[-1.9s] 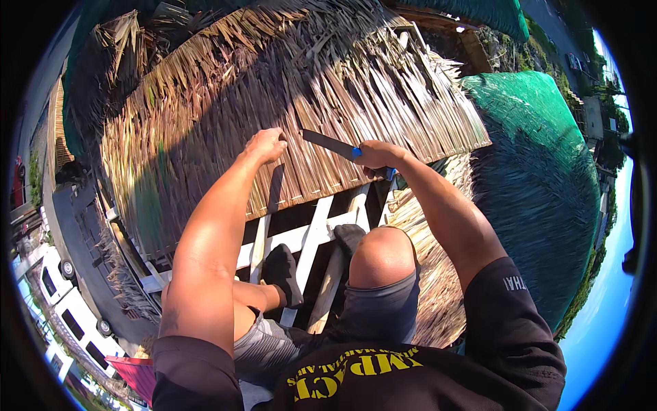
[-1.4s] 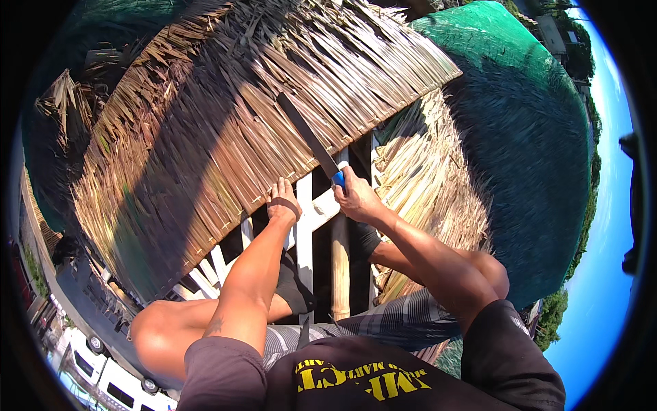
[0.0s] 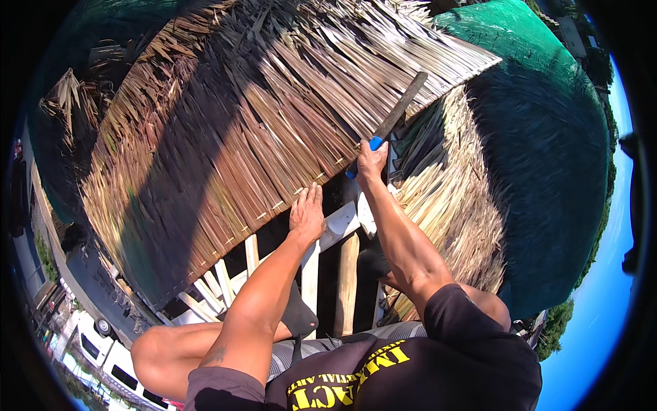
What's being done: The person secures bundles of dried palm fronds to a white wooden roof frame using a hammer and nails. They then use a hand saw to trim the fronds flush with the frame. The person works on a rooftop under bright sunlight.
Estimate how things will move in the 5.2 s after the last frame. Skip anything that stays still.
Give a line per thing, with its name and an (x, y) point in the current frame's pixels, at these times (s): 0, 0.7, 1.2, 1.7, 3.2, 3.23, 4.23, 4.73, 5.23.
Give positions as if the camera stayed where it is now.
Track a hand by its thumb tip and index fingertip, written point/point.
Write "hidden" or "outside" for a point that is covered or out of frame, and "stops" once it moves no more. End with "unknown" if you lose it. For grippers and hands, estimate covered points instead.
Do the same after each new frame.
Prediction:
machete with blue handle: (390, 121) (248, 135) (289, 153) (355, 195) (336, 194) (336, 193) (338, 203) (339, 209) (361, 123)
dried palm thatch panel: (226, 195) (309, 75) (160, 162) (212, 176) (198, 164) (198, 163) (242, 73) (287, 74) (268, 64)
dried palm thatch panel: (390, 77) (385, 82) (385, 82) (385, 82) (385, 82) (385, 82) (385, 82) (385, 82) (375, 68)
left hand: (317, 214)/(318, 187) (325, 183)/(307, 169) (291, 178)/(284, 180) (271, 180)/(274, 188) (267, 181)/(265, 190) (267, 181)/(266, 190) (274, 151)/(266, 162) (277, 143)/(271, 152) (244, 125)/(241, 116)
right hand: (366, 138)/(376, 140) (312, 156)/(307, 141) (335, 194)/(341, 181) (386, 195)/(395, 182) (368, 195)/(374, 181) (366, 194)/(373, 180) (348, 238)/(357, 237) (351, 245)/(359, 246) (330, 144)/(337, 143)

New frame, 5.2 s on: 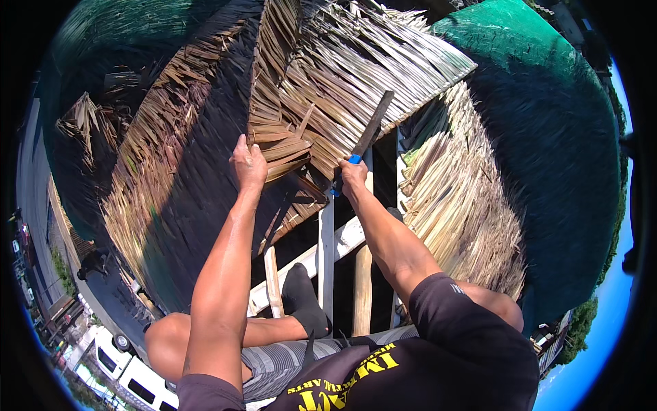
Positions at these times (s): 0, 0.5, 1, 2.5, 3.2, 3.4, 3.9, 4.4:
machete with blue handle: (368, 137) (330, 106) (353, 140) (367, 87) (274, 111) (259, 125) (286, 93) (257, 112)
dried palm thatch panel: (275, 87) (315, 62) (283, 95) (286, 105) (274, 163) (272, 166) (272, 148) (237, 139)
dried palm thatch panel: (375, 82) (362, 55) (383, 77) (377, 70) (209, 85) (222, 88) (252, 71) (267, 103)
left hand: (258, 144)/(254, 136) (312, 137)/(298, 128) (264, 118)/(261, 109) (275, 148)/(261, 142) (266, 138)/(264, 149) (262, 147)/(262, 155) (277, 165)/(267, 171) (286, 174)/(287, 169)
right hand: (340, 158)/(346, 157) (338, 158)/(344, 149) (347, 187)/(357, 182) (343, 122)/(347, 120) (294, 159)/(294, 145) (295, 157)/(294, 143) (328, 126)/(329, 112) (283, 165)/(297, 147)

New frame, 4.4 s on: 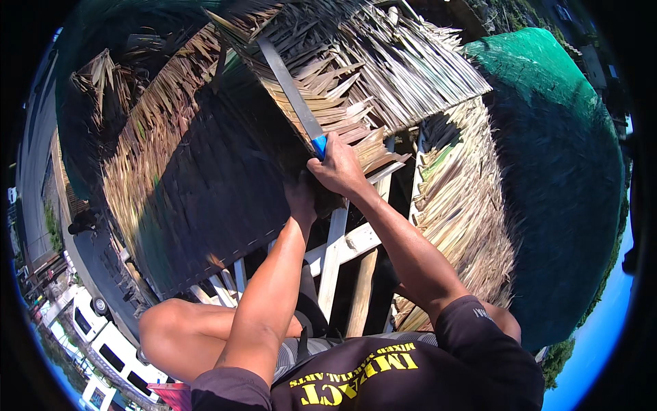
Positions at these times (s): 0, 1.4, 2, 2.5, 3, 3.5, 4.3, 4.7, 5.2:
machete with blue handle: (295, 101) (296, 142) (366, 185) (368, 187) (385, 95) (295, 89) (247, 154) (342, 102) (403, 121)
dried palm thatch panel: (303, 92) (299, 107) (250, 107) (262, 115) (260, 131) (255, 126) hidden hidden hidden
dried palm thatch panel: (416, 77) (416, 77) (416, 77) (416, 77) (411, 73) (332, 26) (231, 119) (257, 98) (287, 100)
left hand: (307, 168)/(308, 163) (290, 173)/(298, 176) (264, 154)/(256, 163) (273, 156)/(269, 161) (271, 170)/(262, 183) (291, 159)/(287, 172) (298, 153)/(308, 148) (271, 129)/(274, 131) (278, 136)/(278, 139)
right hand: (312, 160)/(328, 144) (306, 182)/(315, 177) (371, 215)/(381, 217) (377, 220)/(385, 219) (372, 130)/(378, 129) (365, 119)/(360, 106) (308, 169)/(308, 158) (375, 148)/(384, 138) (406, 173)/(406, 177)

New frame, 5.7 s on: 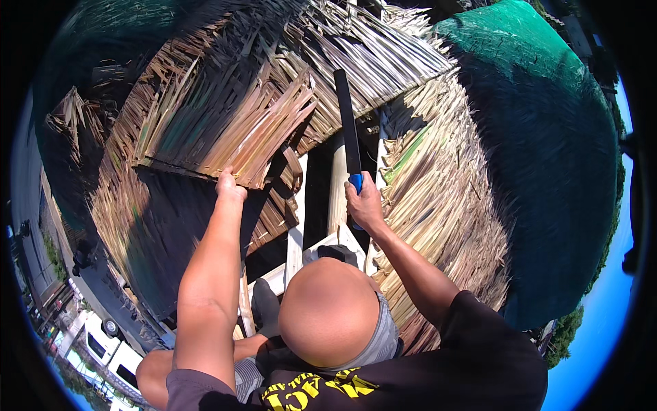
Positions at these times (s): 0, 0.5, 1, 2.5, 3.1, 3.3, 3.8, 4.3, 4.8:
machete with blue handle: (349, 134) (328, 186) (330, 99) (304, 124) (416, 79) (329, 165) (367, 110) (393, 79) (365, 125)
dried palm thatch panel: (221, 128) (224, 126) (218, 143) hidden hidden hidden hidden hidden hidden
dried palm thatch panel: (375, 62) (375, 62) (366, 60) (211, 125) (219, 120) (222, 121) (225, 125) stops
left hand: (229, 162)/(231, 164) (221, 160)/(223, 162) (227, 177)/(231, 177) (225, 156)/(228, 159) (232, 150)/(235, 153) (234, 152)/(237, 155) (239, 158)/(241, 162) stops
right hand: (349, 184)/(355, 183) (347, 218)/(353, 216) (308, 130)/(315, 130) (318, 169)/(325, 159) (363, 151)/(371, 145) (343, 193)/(352, 193) (361, 165)/(365, 164) (373, 119)/(372, 124) (343, 159)/(347, 160)

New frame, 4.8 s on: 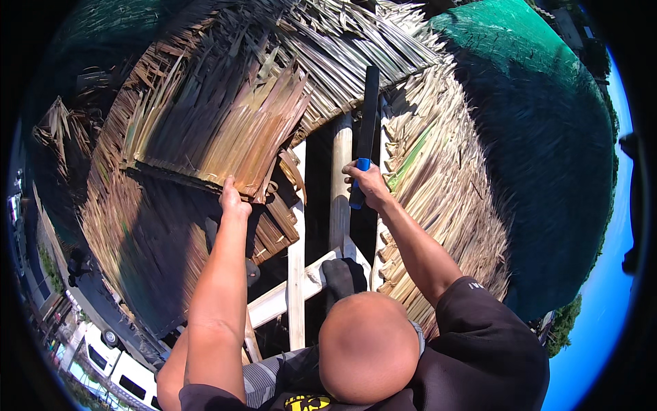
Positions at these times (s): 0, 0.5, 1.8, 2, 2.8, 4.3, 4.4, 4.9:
machete with blue handle: (368, 128) (357, 42) (332, 152) (374, 76) (327, 75) (198, 63) (207, 52) (297, 66)
dried palm thatch panel: (354, 57) (329, 37) (215, 116) (214, 120) (217, 127) hidden hidden hidden
dried palm thatch panel: hidden hidden (338, 56) (338, 56) (345, 48) (188, 107) (188, 105) (173, 83)
left hand: (231, 171)/(236, 174) (234, 178)/(240, 178) (227, 150)/(228, 154) (229, 155)/(231, 160) (228, 170)/(232, 173) (199, 126)/(215, 130) (195, 119)/(211, 124) (158, 82)/(179, 60)
right hand: (344, 166)/(348, 167) (349, 82)/(353, 76) (343, 179)/(353, 185) (372, 137)/(373, 137) (309, 97)/(315, 95) (240, 126)/(262, 112) (246, 109)/(270, 104) (297, 117)/(324, 147)

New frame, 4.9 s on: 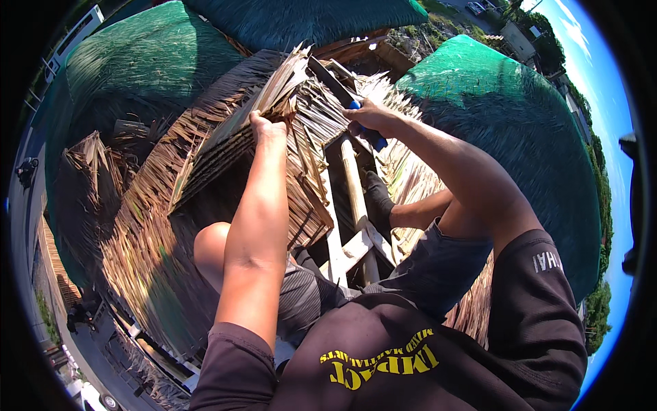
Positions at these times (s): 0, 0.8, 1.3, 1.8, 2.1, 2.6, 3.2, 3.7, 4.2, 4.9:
machete with blue handle: (339, 92) (339, 163) (364, 121) (342, 118) (340, 164) (341, 138) (375, 95) (344, 130) (290, 134) (281, 142)
dried palm thatch panel: (246, 118) (261, 138) (255, 146) (261, 148) (262, 144) (260, 149) (262, 147) (262, 145) (256, 152) (256, 150)
dried palm thatch panel: (323, 108) (323, 108) (323, 108) (323, 108) (323, 108) (323, 108) (323, 108) (323, 108) (317, 97) (302, 91)
left hand: (254, 106)/(262, 99) (273, 160)/(273, 167) (265, 163)/(268, 169) (276, 170)/(279, 176) (276, 164)/(278, 171) (277, 168)/(279, 177) (279, 170)/(281, 177) (280, 167)/(282, 175) (279, 174)/(280, 181) (268, 179)/(272, 184)
right hand: (340, 112)/(350, 125) (343, 179)/(351, 180) (354, 155)/(358, 151) (352, 148)/(357, 145) (351, 182)/(358, 181) (351, 166)/(355, 160) (352, 131)/(355, 134) (334, 150)/(336, 152) (320, 142)/(318, 139) (313, 145)/(310, 141)

